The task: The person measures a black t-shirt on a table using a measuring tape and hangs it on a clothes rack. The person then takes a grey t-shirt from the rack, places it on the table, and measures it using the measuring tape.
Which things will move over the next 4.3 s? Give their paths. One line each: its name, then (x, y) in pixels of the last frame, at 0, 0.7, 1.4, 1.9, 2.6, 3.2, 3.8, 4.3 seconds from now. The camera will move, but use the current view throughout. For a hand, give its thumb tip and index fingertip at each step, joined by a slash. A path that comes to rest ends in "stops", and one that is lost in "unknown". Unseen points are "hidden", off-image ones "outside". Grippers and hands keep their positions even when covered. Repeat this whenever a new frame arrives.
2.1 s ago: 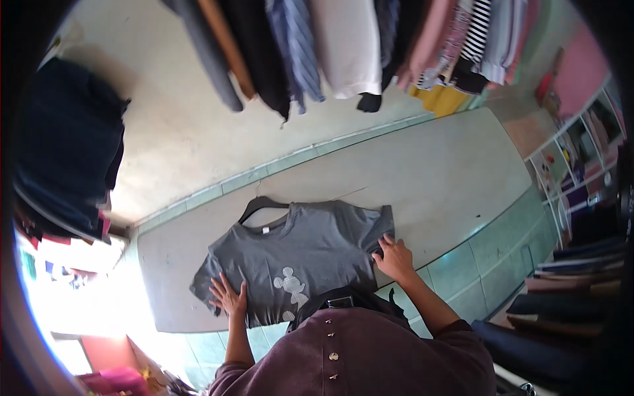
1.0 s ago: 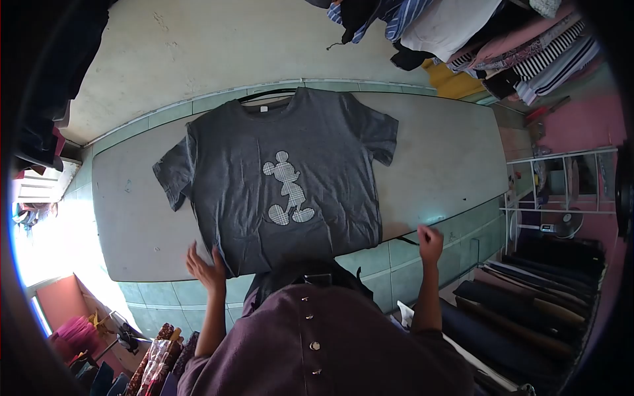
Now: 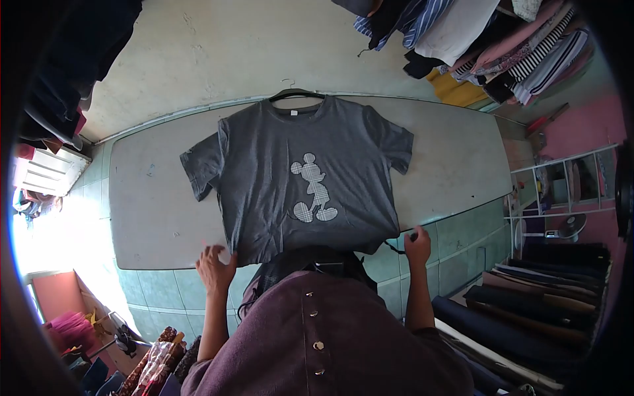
grey Mickey Mouse t-shirt on a black hanger: (307, 178) (306, 173) (306, 173) (306, 173) (306, 173) (306, 173) (313, 186) (287, 169)
retractable measuring tape with black strap: (413, 237) (406, 183) (299, 197) (295, 179) (314, 173) (435, 237) (423, 245) (373, 178)
left hand: (231, 254)/(223, 250) (236, 197)/(217, 178) (267, 201)/(267, 199) (211, 188)/(207, 191) (211, 187)/(206, 195) (206, 147)/(205, 151) (236, 149)/(229, 155) (196, 212)/(192, 214)
right hand: (405, 234)/(413, 228) (397, 182)/(402, 161) (312, 198)/(318, 192) (364, 172)/(366, 170) (394, 168)/(397, 163) (427, 232)/(433, 225) (412, 230)/(413, 235) (367, 179)/(379, 159)

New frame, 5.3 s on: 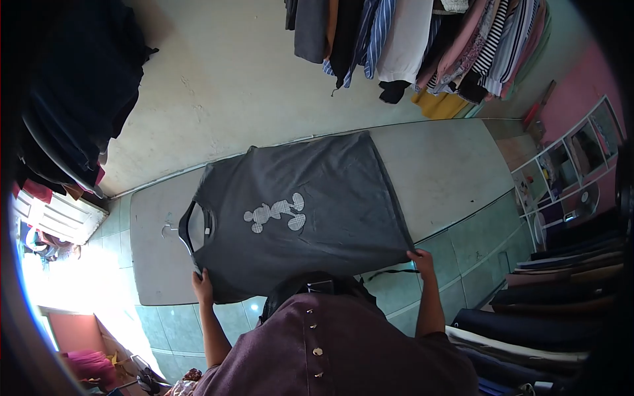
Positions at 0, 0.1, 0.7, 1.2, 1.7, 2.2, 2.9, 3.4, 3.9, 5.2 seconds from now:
retractable measuring tape with black strap: (415, 263) (426, 251) (400, 228) (313, 257) (275, 255) (281, 250) (313, 237) (313, 239) (414, 215) (439, 202)
left hand: (205, 267)/(203, 267) (209, 270)/(197, 267) (222, 269)/(210, 255) (276, 263)/(272, 254) (221, 263)/(219, 265) (197, 260)/(196, 262) (196, 259)/(195, 261) (196, 259)/(196, 260) (209, 261)/(201, 261) (214, 264)/(204, 268)
right hand: (406, 252)/(410, 251) (414, 248)/(421, 242) (392, 229)/(398, 215) (313, 251)/(315, 254) (326, 249)/(328, 247) (348, 240)/(350, 236) (409, 214)/(411, 213) (407, 218)/(411, 212) (403, 221)/(413, 205) (406, 197)/(422, 188)

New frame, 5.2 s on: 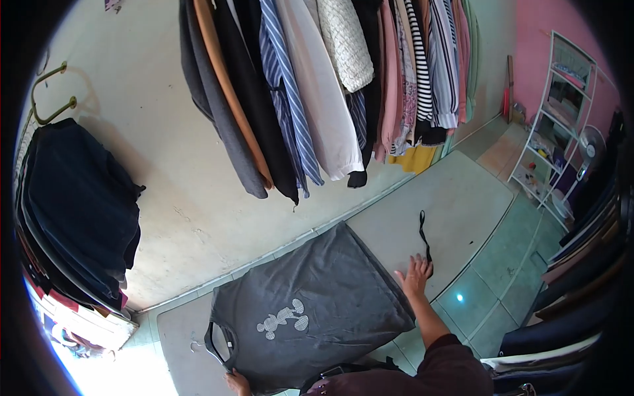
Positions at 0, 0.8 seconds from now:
retractable measuring tape with black strap: (428, 268) (411, 274)
right hand: (397, 273)/(411, 260) (349, 335)/(355, 320)

